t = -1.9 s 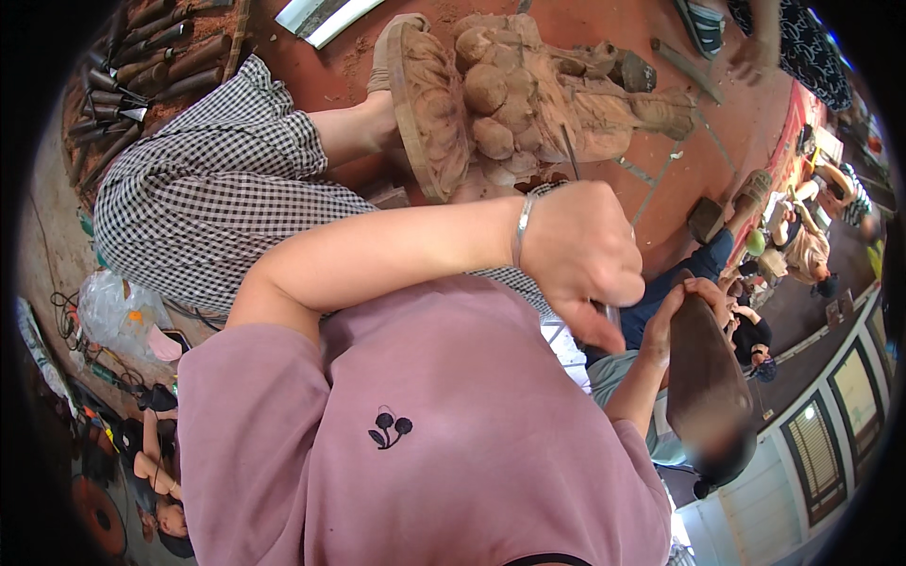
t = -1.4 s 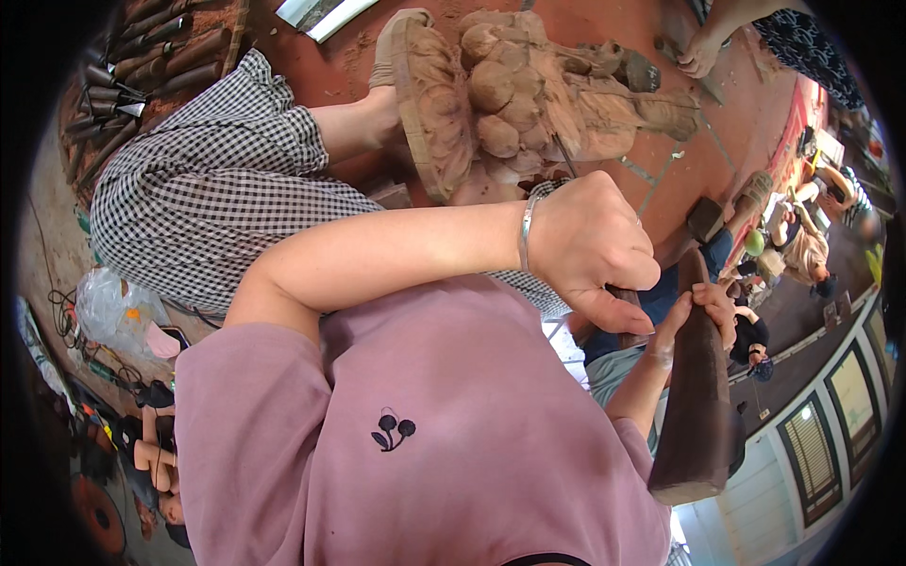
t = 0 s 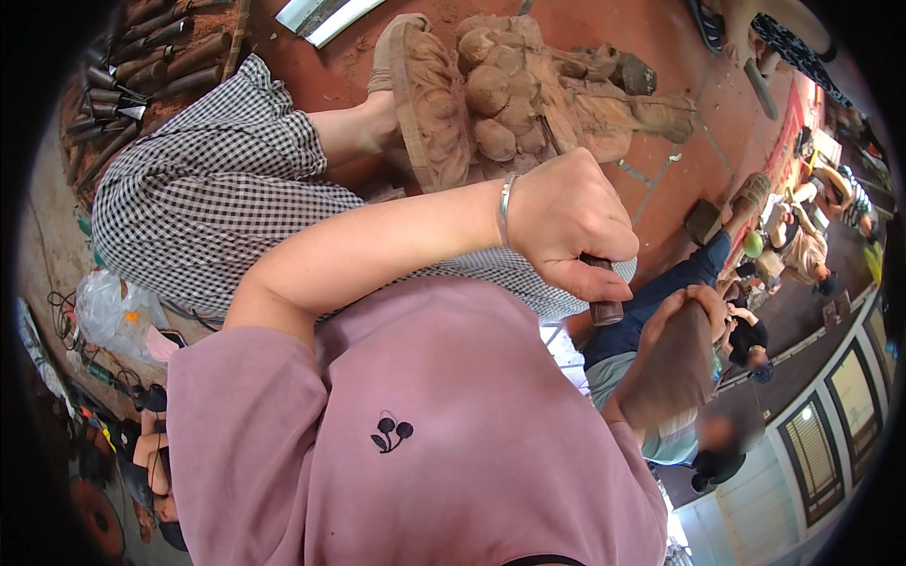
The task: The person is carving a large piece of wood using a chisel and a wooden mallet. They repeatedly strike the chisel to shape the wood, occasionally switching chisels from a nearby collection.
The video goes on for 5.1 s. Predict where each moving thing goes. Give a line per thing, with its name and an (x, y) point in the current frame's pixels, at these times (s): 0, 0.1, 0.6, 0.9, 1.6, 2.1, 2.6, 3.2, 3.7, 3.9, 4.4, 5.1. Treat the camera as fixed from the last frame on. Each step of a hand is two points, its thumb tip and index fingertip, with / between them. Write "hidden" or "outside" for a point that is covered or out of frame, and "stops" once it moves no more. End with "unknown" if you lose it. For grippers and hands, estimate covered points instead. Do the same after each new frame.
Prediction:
wooden mallet: (674, 365) (667, 343) (685, 317) (632, 269) (712, 193) (671, 147) (677, 126) (639, 99) (650, 103) (624, 93) (621, 117) (610, 140)
dark-handled chisel: (600, 280) (600, 281) (575, 214) (554, 169) (495, 64) (515, 100) (505, 90) (505, 98) (510, 93) (509, 100) (525, 111) hidden
left hand: (615, 302)/(581, 241) (610, 306)/(579, 241) (621, 324)/(630, 301) (543, 218)/(553, 164) (518, 50)/(503, 38) (534, 120)/(537, 105) (531, 100)/(534, 81) (542, 129)/(554, 113) (544, 112)/(550, 97) (537, 124)/(547, 102) (533, 127)/(550, 117) (563, 173)/(569, 154)
right hand: (683, 291)/(697, 294) (677, 286)/(690, 287) (632, 299)/(657, 293) (595, 280)/(603, 276) (668, 248)/(699, 213) (753, 269)/(827, 169) (760, 277)/(831, 208) (756, 275)/(819, 201) (770, 269)/(827, 197) (771, 270)/(823, 200) (767, 270)/(815, 206) (769, 279)/(812, 225)

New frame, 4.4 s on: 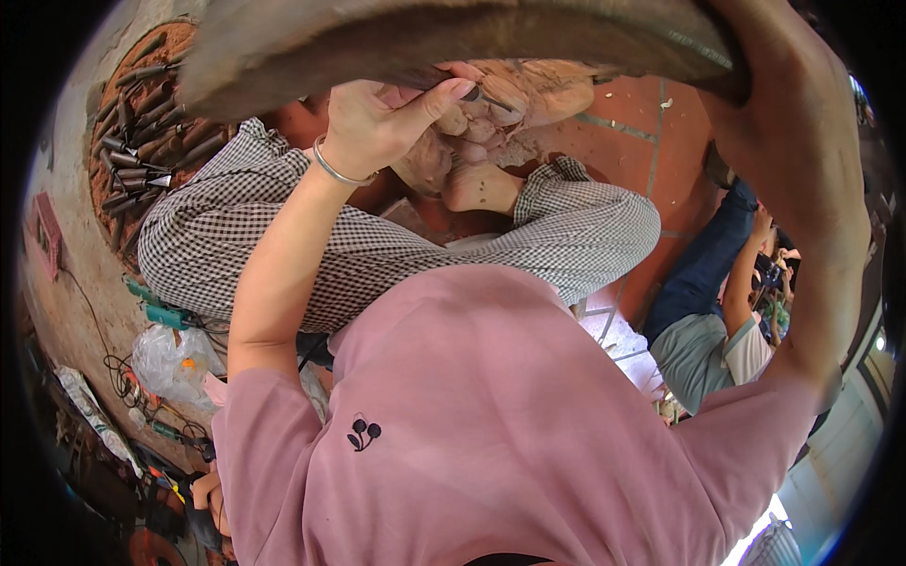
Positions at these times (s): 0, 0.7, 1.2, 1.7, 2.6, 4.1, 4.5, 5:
wooden mallet: (474, 35) (480, 57) (534, 84) (541, 71) (606, 103) (553, 53) (619, 54) (600, 190)
dark-handled chisel: (442, 79) hidden hidden hidden (490, 125) hidden outside (122, 108)
left hand: (454, 89)/(464, 75) (490, 114)/(491, 98) (480, 128)/(491, 116) (480, 124)/(486, 107) (515, 134)/(509, 79) (455, 90)/(461, 65) (359, 2)/(360, 4) (132, 107)/(121, 103)
right hand: (721, 108)/outside (733, 119)/(700, 12) (725, 121)/(683, 20) (725, 114)/(677, 17) (689, 160)/(681, 92) (707, 106)/(689, 33) (636, 147)/(631, 88) (606, 163)/(602, 168)

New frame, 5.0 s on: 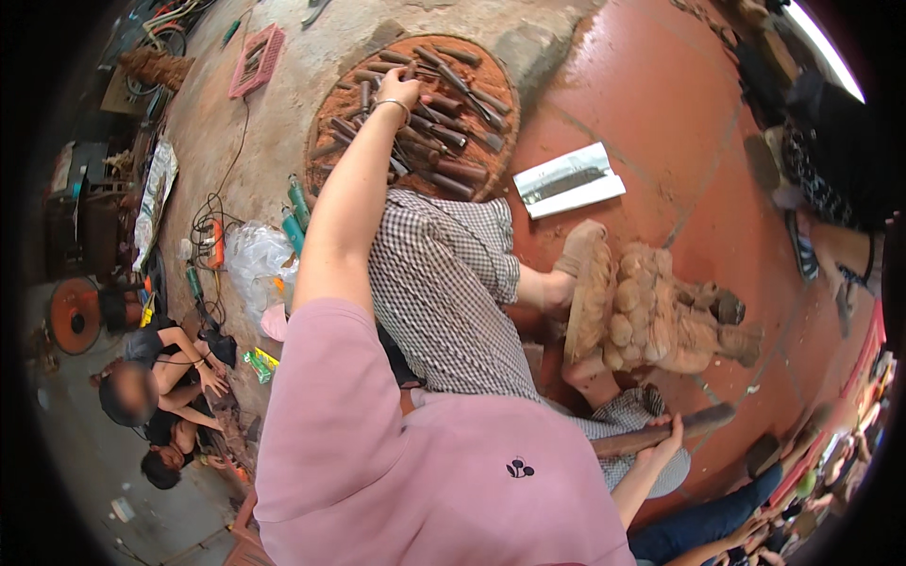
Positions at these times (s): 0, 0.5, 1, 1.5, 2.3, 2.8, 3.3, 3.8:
left hand: (418, 83)/(410, 68) (442, 80)/(427, 72) (416, 93)/(402, 98) (417, 64)/(418, 57) (424, 70)/(408, 72) (409, 74)/(403, 75) (444, 69)/(425, 69) (433, 59)/(431, 65)
right hand: (680, 414)/(675, 415) (669, 414)/(660, 421) stops

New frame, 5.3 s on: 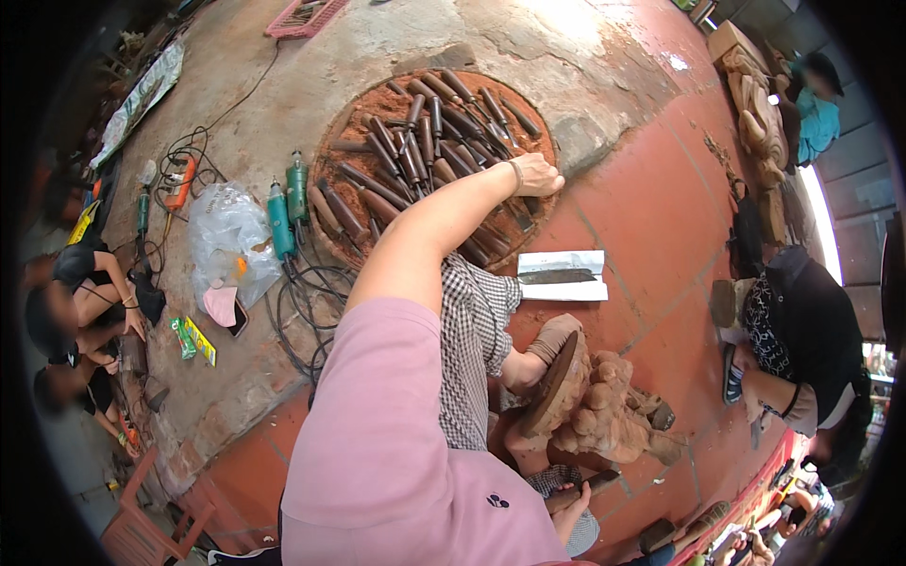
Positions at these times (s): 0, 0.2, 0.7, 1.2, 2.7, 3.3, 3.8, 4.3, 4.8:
brown-handled chisel: (495, 112) (501, 113) (543, 110) (534, 127) (519, 145) stops
narrow chisel with long brown handle: hidden hidden hidden hidden (414, 153) (414, 153) (417, 154) (430, 146) (463, 138)
left hand: (547, 186)/(546, 179) (576, 149)/(581, 138) (534, 85)/(546, 88) (547, 124)/(532, 102) (426, 203)/(432, 198) (415, 181)/(400, 177) (435, 186)/(429, 189) (461, 175)/(455, 178) (494, 179)/(486, 179)

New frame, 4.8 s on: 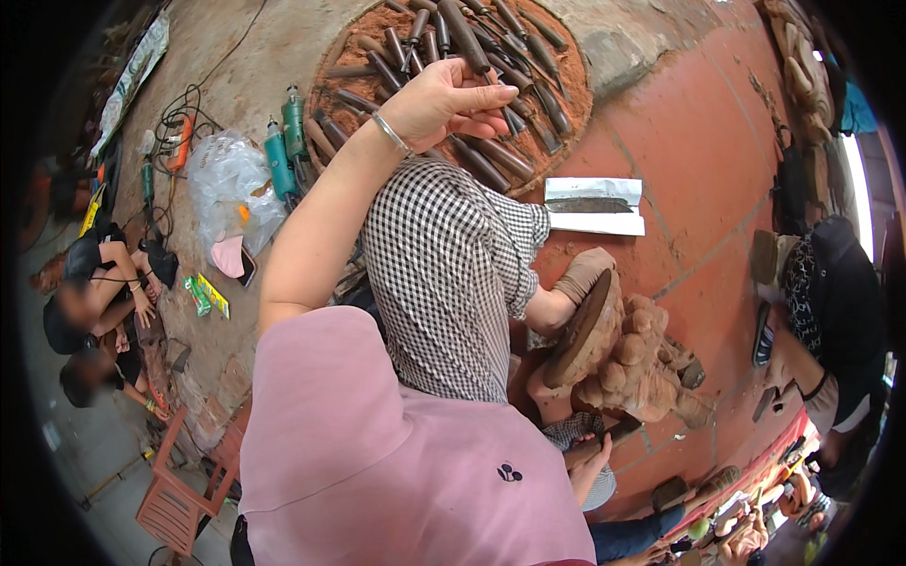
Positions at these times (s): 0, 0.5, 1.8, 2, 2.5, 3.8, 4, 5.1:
wooden mallet: (602, 440) (600, 441) (584, 442) (594, 455) (658, 489) (706, 449) (701, 456) (688, 467)
narrow chisel with long brown handle: (467, 42) (494, 71) (648, 342) (647, 359) (678, 363) (658, 373) (644, 378) hidden
left hand: (510, 90)/(501, 92) (541, 125)/(533, 113) (644, 368)/(643, 356) (643, 382)/(646, 372) (649, 387)/(651, 379) (636, 384)/(642, 377) (628, 376)/(636, 369) (616, 395)/(631, 384)
right hand: (611, 432)/(595, 437) (608, 432)/(595, 435) (605, 432)/(595, 429) (614, 448)/(609, 441) (648, 484)/(651, 479) (701, 514)/(732, 501) (699, 513)/(731, 501) (690, 514)/(723, 504)

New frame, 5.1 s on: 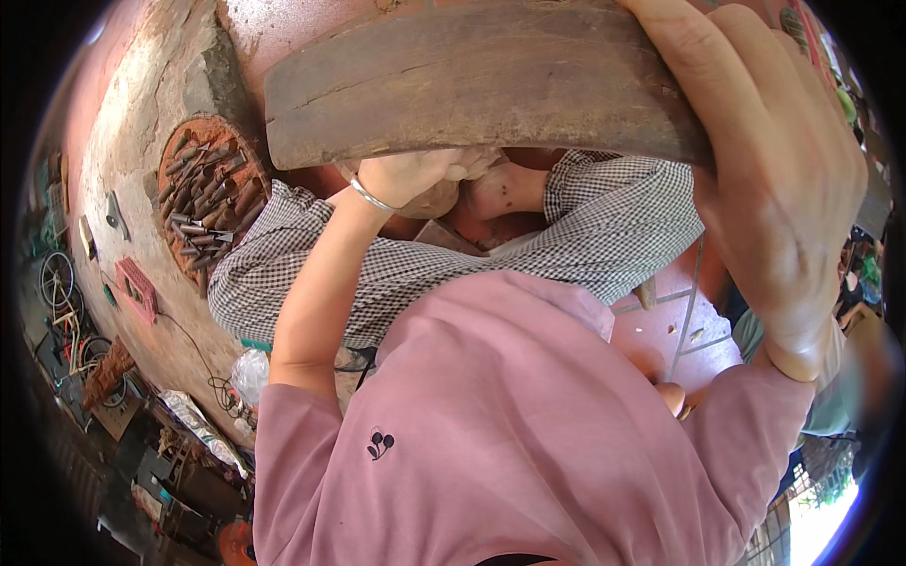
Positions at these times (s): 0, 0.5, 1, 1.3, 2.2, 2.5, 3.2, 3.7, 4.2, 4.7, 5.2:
wooden mallet: (495, 88) (463, 101) (536, 80) (518, 93) (516, 87) (572, 82) (588, 104) (592, 132) (590, 85) (724, 77) (715, 77)
narrow chisel with long brown handle: hidden hidden hidden hidden hidden hidden hidden hidden (457, 222) (330, 123) (356, 75)
left hand: (462, 144)/(458, 117) (432, 139)/(437, 118) (468, 139)/(470, 111) (466, 155)/(466, 118) (447, 136)/(453, 121) (463, 123)/(464, 105) (473, 132)/(472, 107) (478, 138)/(476, 112) (507, 174)/(504, 166) (411, 108)/(395, 104) (431, 91)/(419, 89)
right hand: (710, 102)/outside (702, 104)/(678, 2) (717, 109)/(688, 2) (694, 99)/(674, 1) (707, 112)/(713, 12) (729, 118)/(720, 25) (735, 144)/(700, 48) (727, 148)/(707, 63) (715, 123)/(712, 43) (701, 119)/(717, 75) (690, 120)/(699, 91)

